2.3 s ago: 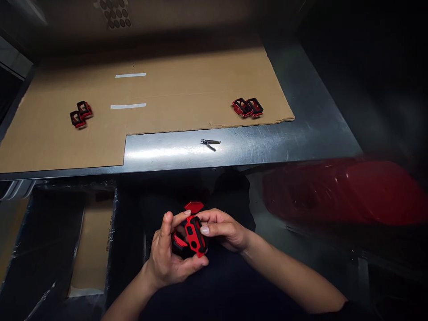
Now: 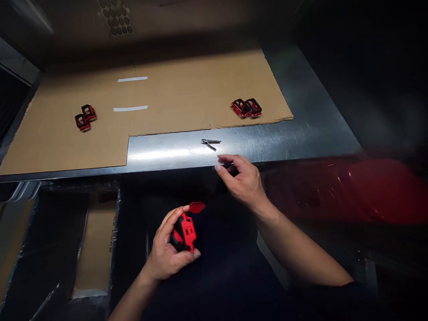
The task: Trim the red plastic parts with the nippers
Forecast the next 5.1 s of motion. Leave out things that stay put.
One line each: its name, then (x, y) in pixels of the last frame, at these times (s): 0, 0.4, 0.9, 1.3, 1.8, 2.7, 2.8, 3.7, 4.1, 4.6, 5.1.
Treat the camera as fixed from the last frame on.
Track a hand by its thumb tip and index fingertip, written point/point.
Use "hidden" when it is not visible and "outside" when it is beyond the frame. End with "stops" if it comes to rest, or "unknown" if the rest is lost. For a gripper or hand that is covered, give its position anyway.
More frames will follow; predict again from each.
metal nippers: (210, 143) (211, 142) (215, 172) (219, 244) (213, 243) (211, 246) (212, 238) (212, 140) stops
red and black plastic frame: (188, 231) (177, 234) (184, 236) (203, 238) (198, 236) (195, 236) (197, 238) (182, 235) (185, 234) (187, 232) (186, 223)
red and black plastic frame: (177, 238) (175, 240) (172, 242) (186, 243) (182, 242) (183, 242) (183, 243) (171, 244) (174, 241) (175, 241) (172, 236)
left hand: (198, 250)/(182, 209) (186, 260)/(171, 209) (196, 259)/(175, 212) (205, 252)/(196, 217) (203, 250)/(191, 217) (197, 245)/(188, 212) (199, 248)/(191, 214) (195, 256)/(175, 218) (195, 256)/(172, 211) (197, 256)/(176, 213) (189, 246)/(173, 209)
right hand: (217, 167)/(217, 158) (212, 150)/(217, 140) (221, 175)/(218, 167) (226, 253)/(222, 252) (216, 252)/(213, 251) (217, 256)/(208, 254) (217, 250)/(208, 249) (223, 147)/(224, 143) (199, 236)/(191, 231) (195, 254)/(190, 242) (195, 234)/(193, 226)

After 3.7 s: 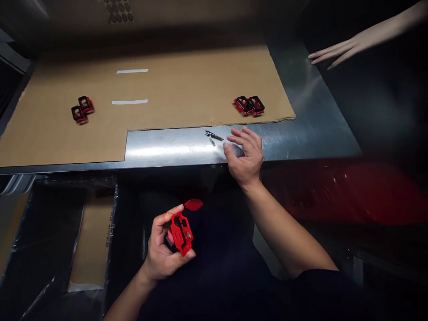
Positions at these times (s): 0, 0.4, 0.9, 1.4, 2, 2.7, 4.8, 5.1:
red and black plastic frame: (181, 233) (184, 231) (186, 230) (185, 221) (172, 224) hidden hidden hidden
red and black plastic frame: (170, 241) (173, 238) (174, 238) (171, 233) (154, 231) hidden (83, 211) (169, 208)
left hand: (193, 254)/(174, 215) (193, 254)/(171, 208) (196, 254)/(176, 210) (188, 243)/(173, 206) (170, 236)/(167, 227) (97, 200)/(94, 203) (105, 178)/(108, 176) (159, 193)/(170, 189)
right hand: (226, 144)/(226, 140) (198, 234)/(190, 229) (194, 252)/(189, 240) (195, 232)/(192, 224) (175, 220)/(172, 214) (197, 200)/(201, 200) (189, 178)/(191, 182) (165, 228)/(167, 220)

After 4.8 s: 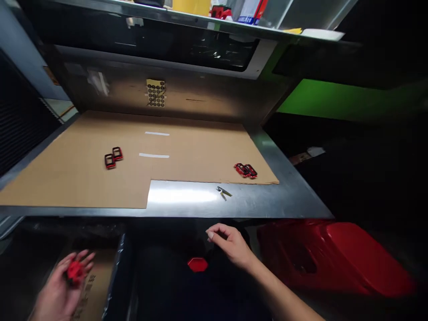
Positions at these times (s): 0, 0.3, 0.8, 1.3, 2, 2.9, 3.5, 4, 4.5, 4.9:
red and black plastic frame: (75, 273) (196, 268) (229, 285) (226, 292) (232, 289) (227, 283) (229, 291) (232, 286) (235, 288) (241, 303)
left hand: (112, 225)/(113, 223) (190, 248)/(196, 244) (231, 311)/(221, 253) (236, 313)/(220, 257) (226, 310)/(230, 258) (237, 311)/(215, 253) (235, 308)/(222, 260) (229, 298)/(221, 279) (226, 295)/(232, 290) (238, 314)/(225, 276)
right hand: (208, 232)/(206, 236) (194, 297)/(193, 285) (235, 317)/(233, 300) outside/(229, 305) (243, 304)/(234, 303) (240, 313)/(232, 306) (242, 281)/(234, 279) (239, 307)/(235, 280) (241, 298)/(235, 277) (244, 289)/(227, 281)

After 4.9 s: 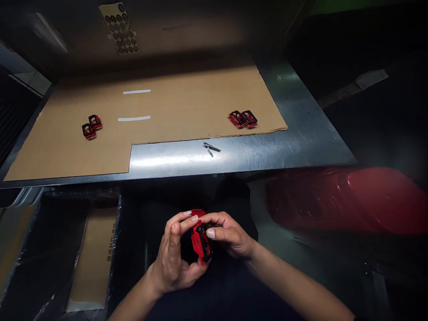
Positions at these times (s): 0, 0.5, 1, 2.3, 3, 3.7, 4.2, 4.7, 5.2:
left hand: (203, 249)/(176, 224) (200, 254)/(177, 213) (199, 251)/(192, 213) (195, 246)/(191, 230) (196, 247)/(192, 233) (199, 247)/(196, 231) (200, 250)/(197, 231) (200, 253)/(194, 230) (201, 257)/(189, 226)
right hand: (207, 232)/(196, 226) (203, 229)/(199, 225) (198, 240)/(197, 232) (199, 239)/(192, 240) (197, 240)/(191, 241) (201, 239)/(193, 241) (200, 241)/(195, 242) (206, 244)/(196, 250) (206, 241)/(195, 249)

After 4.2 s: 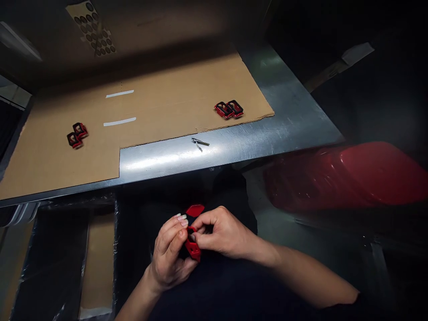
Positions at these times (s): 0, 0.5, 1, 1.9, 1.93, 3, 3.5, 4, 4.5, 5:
metal nippers: (199, 143) (199, 143) (199, 143) (199, 143) (199, 143) (199, 143) (199, 143) (199, 147) (204, 245) (205, 248)
red and black plastic frame: (192, 245) (191, 246) (189, 246) (190, 248) (190, 248) (187, 236) (184, 234) (184, 240) (189, 241) (192, 242)
left hand: (195, 247)/(187, 229) (195, 250)/(184, 228) (196, 253)/(179, 225) (199, 258)/(181, 225) (199, 258)/(181, 225) (196, 254)/(177, 214) (190, 257)/(178, 211) (191, 264)/(178, 220) (197, 258)/(183, 219) (197, 254)/(185, 219)
right hand: (194, 237)/(189, 239) (199, 240)/(190, 247) (199, 237)/(189, 246) (195, 234)/(195, 248) (195, 234)/(197, 249) (196, 235)/(185, 218) (211, 178)/(212, 158) (203, 149)/(205, 144) (213, 251)/(208, 250) (212, 257)/(209, 256)

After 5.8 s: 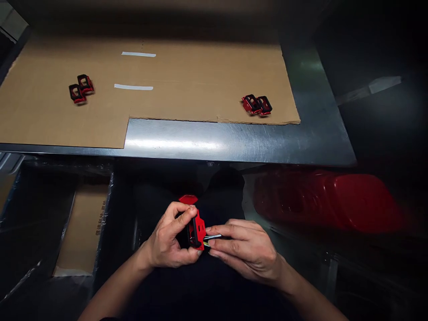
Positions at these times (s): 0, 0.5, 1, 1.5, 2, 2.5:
metal nippers: (211, 239) (210, 240) (213, 162) (218, 133) stops
red and black plastic frame: (197, 230) (195, 230) (177, 222) (179, 223) (180, 222) (187, 222)
left hand: (197, 241)/(198, 207) (196, 239)/(197, 207) (186, 243)/(169, 208) (189, 243)/(170, 209) (187, 241)/(169, 210) (194, 245)/(175, 198)
right hand: (214, 249)/(209, 246) (216, 248)/(206, 246) (216, 170)/(220, 157) (213, 140)/(220, 129) (201, 201)/(197, 195) (196, 244)/(186, 234)

